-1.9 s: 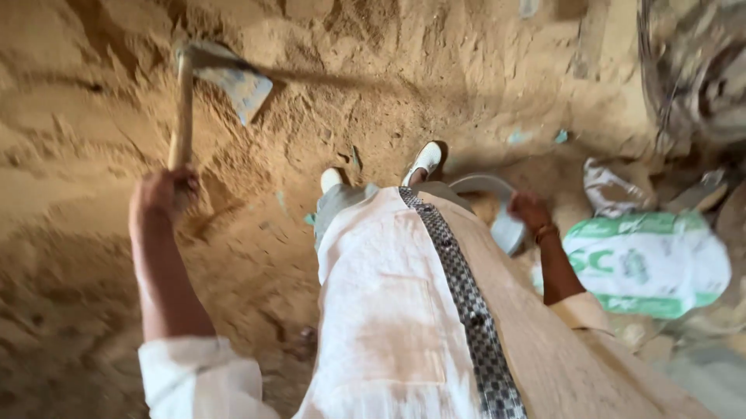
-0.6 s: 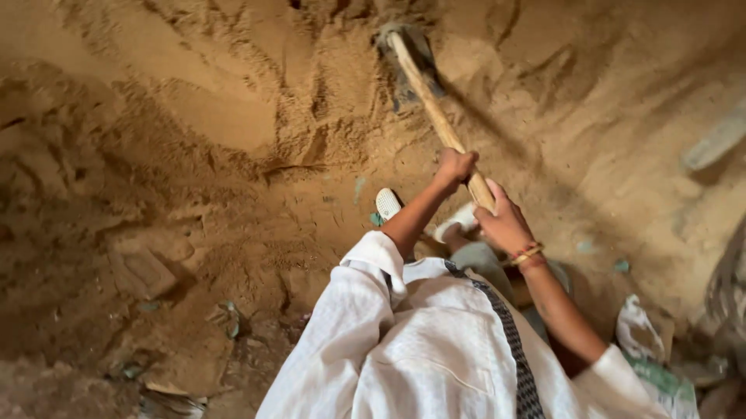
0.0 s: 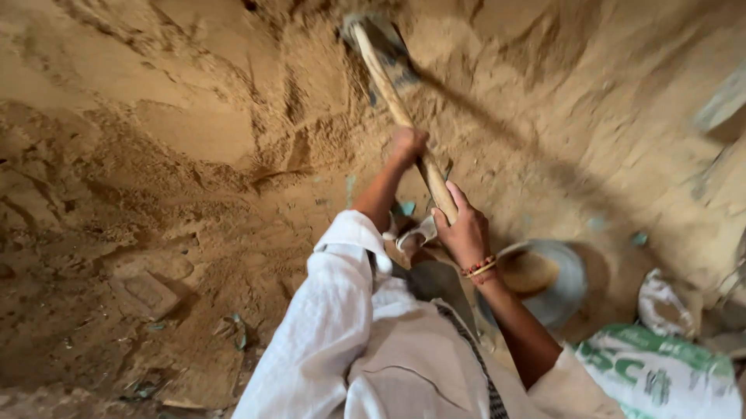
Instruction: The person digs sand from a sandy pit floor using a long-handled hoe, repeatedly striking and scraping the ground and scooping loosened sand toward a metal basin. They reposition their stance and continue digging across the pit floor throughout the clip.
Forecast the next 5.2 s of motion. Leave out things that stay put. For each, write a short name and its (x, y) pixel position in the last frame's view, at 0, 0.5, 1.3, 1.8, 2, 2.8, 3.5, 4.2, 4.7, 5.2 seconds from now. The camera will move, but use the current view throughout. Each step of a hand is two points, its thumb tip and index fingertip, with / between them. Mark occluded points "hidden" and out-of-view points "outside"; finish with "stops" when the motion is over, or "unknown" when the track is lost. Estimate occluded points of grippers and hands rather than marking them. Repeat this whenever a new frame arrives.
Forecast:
long wooden-handled hoe: (396, 107) (404, 146) (292, 109) (299, 121) (376, 192) (299, 73) (406, 214) (346, 128) (337, 190) (383, 170)
left hand: (426, 133)/(420, 141) (416, 133)/(413, 146) (297, 99)/(302, 102) (314, 123)/(318, 132) (394, 192)/(399, 200) (314, 64)/(313, 73) (422, 218)/(424, 225) (353, 121)/(354, 129) (348, 194)/(349, 197) (393, 183)/(395, 189)
right hand: (436, 209)/(451, 181) (476, 299)/(491, 276) (380, 244)/(393, 229) (382, 274)/(390, 260) (444, 354)/(447, 350) (374, 235)/(382, 228) (465, 379)/(465, 375) (427, 263)/(431, 254) (423, 324)/(424, 310) (450, 317)/(459, 306)

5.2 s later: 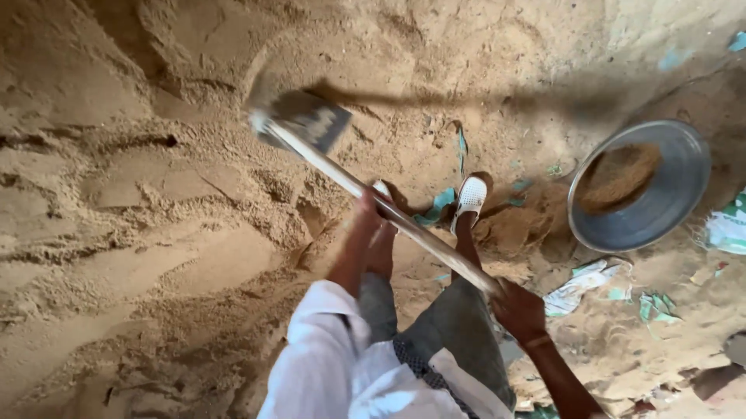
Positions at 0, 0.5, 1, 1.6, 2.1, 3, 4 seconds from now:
long wooden-handled hoe: (353, 186) (241, 196) (325, 194) (324, 179) (302, 189) (299, 185) (357, 209)
left hand: (375, 187)/(380, 192) (271, 191)/(275, 195) (369, 195)/(372, 200) (353, 178)/(356, 186) (326, 197)/(323, 200) (314, 188)/(316, 189) (345, 190)/(345, 200)
right hand: (495, 300)/(499, 283) (396, 284)/(399, 267) (426, 320)/(436, 295) (421, 318)/(424, 298) (406, 329)/(406, 316) (402, 314)/(403, 304) (473, 261)/(472, 255)

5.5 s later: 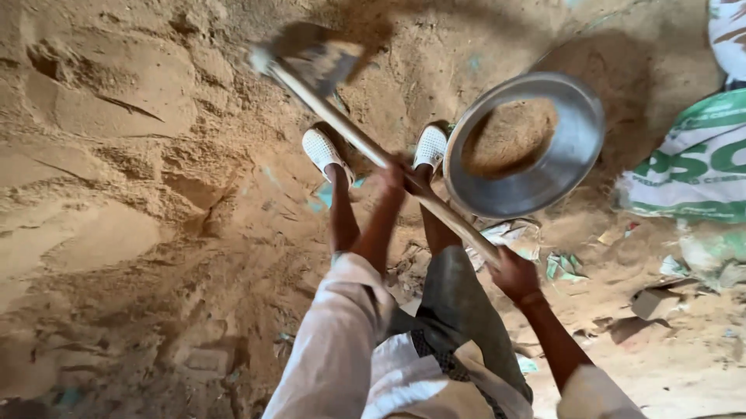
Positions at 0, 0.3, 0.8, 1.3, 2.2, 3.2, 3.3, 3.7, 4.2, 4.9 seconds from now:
long wooden-handled hoe: (367, 148) (389, 150) (306, 127) (171, 127) (289, 102) (235, 151) (230, 151) (234, 156) (228, 138) outside
left hand: (394, 158)/(403, 160) (422, 164)/(421, 169) (344, 135)/(344, 139) (205, 121)/(211, 127) (364, 150)/(369, 157) (255, 219)/(264, 225) (246, 224)/(256, 229) (231, 234)/(243, 235) (259, 260)/(264, 243) (273, 146)/(262, 136)
right hand: (489, 267)/(496, 249) (485, 275)/(493, 269) (428, 241)/(434, 225) (313, 215)/(319, 188) (356, 186)/(369, 189) (255, 158)/(262, 142) (250, 155)/(259, 145) (248, 126)/(253, 125) (238, 106)/(239, 108) outside

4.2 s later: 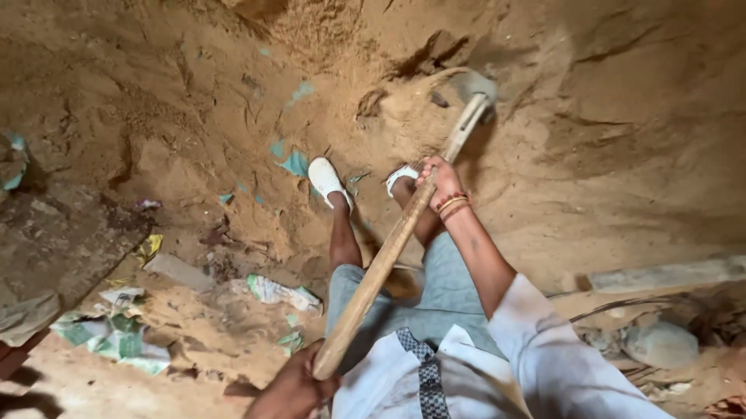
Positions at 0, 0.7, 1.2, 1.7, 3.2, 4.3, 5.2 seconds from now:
long wooden-handled hoe: (420, 200) (654, 145) (383, 215) (467, 114) (374, 215) (412, 207) (359, 163)
left hand: (339, 377)/(339, 339) (399, 219)/(403, 198) (279, 378)/(270, 358) (356, 280)/(349, 258) outside/(308, 406) (314, 362)/(308, 341) (369, 296)/(361, 287)
right hand: (428, 156)/(426, 159) (649, 128)/(655, 135) (376, 204)/(378, 210) (439, 113)/(439, 118) (396, 151)/(395, 159) (404, 182)/(407, 188) (347, 200)/(355, 212)

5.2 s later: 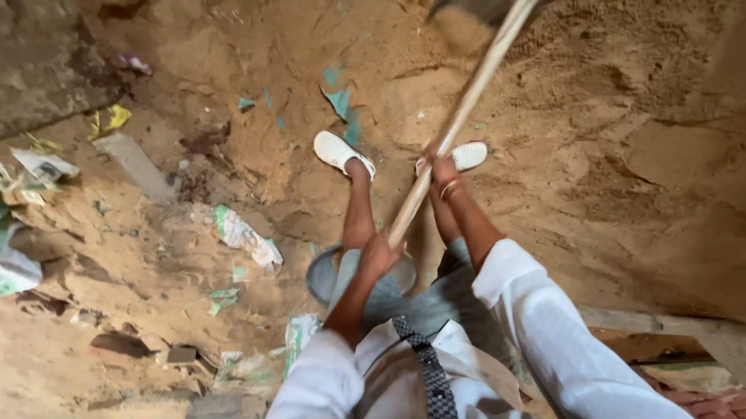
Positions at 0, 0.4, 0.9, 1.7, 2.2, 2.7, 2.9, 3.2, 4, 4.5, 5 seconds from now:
long wooden-handled hoe: (463, 111) (413, 172) (445, 169) (473, 157) (396, 41) (451, 99) (475, 118) (480, 108) (555, 199) (467, 144) (395, 98)
left hand: (405, 243)/(394, 232) (401, 291)/(390, 280) (437, 241)/(442, 249) (471, 131)/(471, 139) (423, 73)/(419, 97) (490, 165)/(474, 166) (513, 176)/(484, 179) (517, 168)/(487, 171) (567, 171)/(568, 178) (475, 126)/(475, 132) (426, 135)/(428, 147)
right hand: (426, 141)/(426, 156) (392, 189)/(392, 197) (434, 177)/(437, 185) (579, 305)/(588, 292) (441, 163)/(447, 152) (496, 211)/(503, 205) (514, 227)/(522, 230) (523, 219)/(527, 223) (650, 369)/(659, 344) (539, 311)/(552, 292) (427, 215)/(433, 212)

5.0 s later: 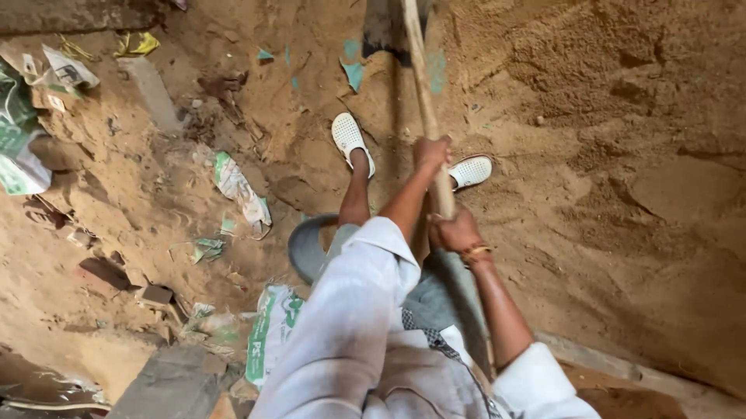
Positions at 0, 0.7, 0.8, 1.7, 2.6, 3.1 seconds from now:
long wooden-handled hoe: (422, 93) (456, 179) (456, 174) (588, 239) (313, 203) (311, 184)
left hand: (448, 136)/(447, 148) (483, 232)/(458, 227) (482, 228)/(465, 225) (613, 181)/(594, 199) (267, 168)/(266, 179) (272, 143)/(271, 155)
right hand: (431, 214)/(439, 212) (471, 307)/(482, 300) (463, 301)/(471, 300) outside (475, 234)/(477, 226) (498, 221)/(503, 208)

